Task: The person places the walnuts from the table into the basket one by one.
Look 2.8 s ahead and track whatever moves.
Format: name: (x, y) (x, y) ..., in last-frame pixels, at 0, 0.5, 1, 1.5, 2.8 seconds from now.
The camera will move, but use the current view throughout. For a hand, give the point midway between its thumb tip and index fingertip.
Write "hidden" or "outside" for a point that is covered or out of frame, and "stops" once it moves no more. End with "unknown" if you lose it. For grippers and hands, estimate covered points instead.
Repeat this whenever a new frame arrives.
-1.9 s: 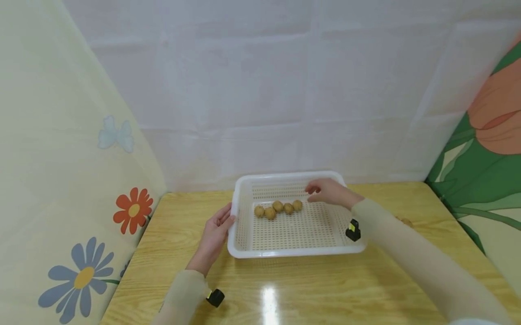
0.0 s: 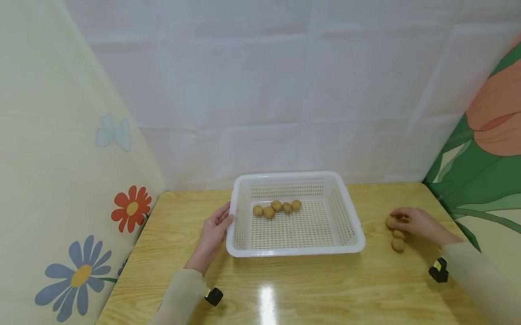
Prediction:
light brown walnut: (392, 222) (387, 218) (380, 210) (366, 203) (295, 199)
right hand: (381, 220) (379, 216) (369, 208) (356, 201) (285, 199)

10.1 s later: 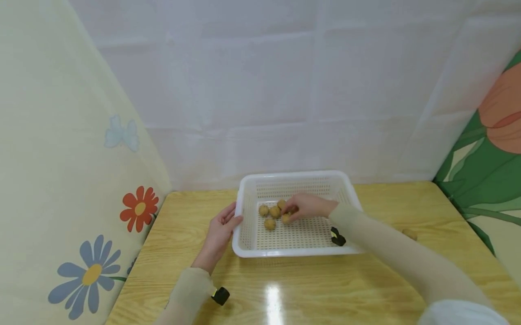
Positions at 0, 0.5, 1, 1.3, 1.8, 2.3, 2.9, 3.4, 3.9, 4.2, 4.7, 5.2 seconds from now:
light brown walnut: (410, 235) (410, 235) (410, 235) (410, 235) (410, 235) (410, 235) (410, 235) (411, 234) (412, 233) (408, 226) (392, 214) (362, 198)
right hand: (275, 219) (272, 223) (284, 204) (300, 199) (342, 205) (376, 217) (397, 233) (401, 234) (404, 232) (399, 224) (383, 211) (353, 197)

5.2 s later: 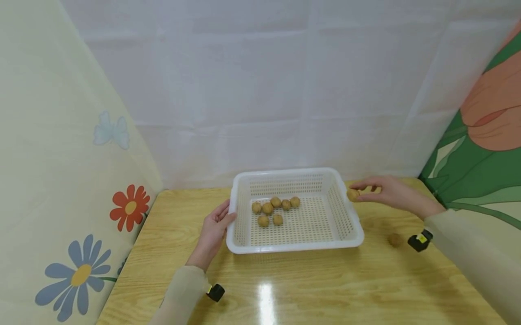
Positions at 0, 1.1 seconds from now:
light brown walnut: (353, 194) (289, 203)
right hand: (344, 193) (279, 203)

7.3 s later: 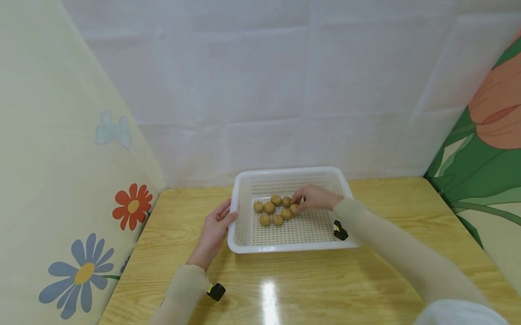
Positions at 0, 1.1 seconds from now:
right hand: (285, 208) (332, 186)

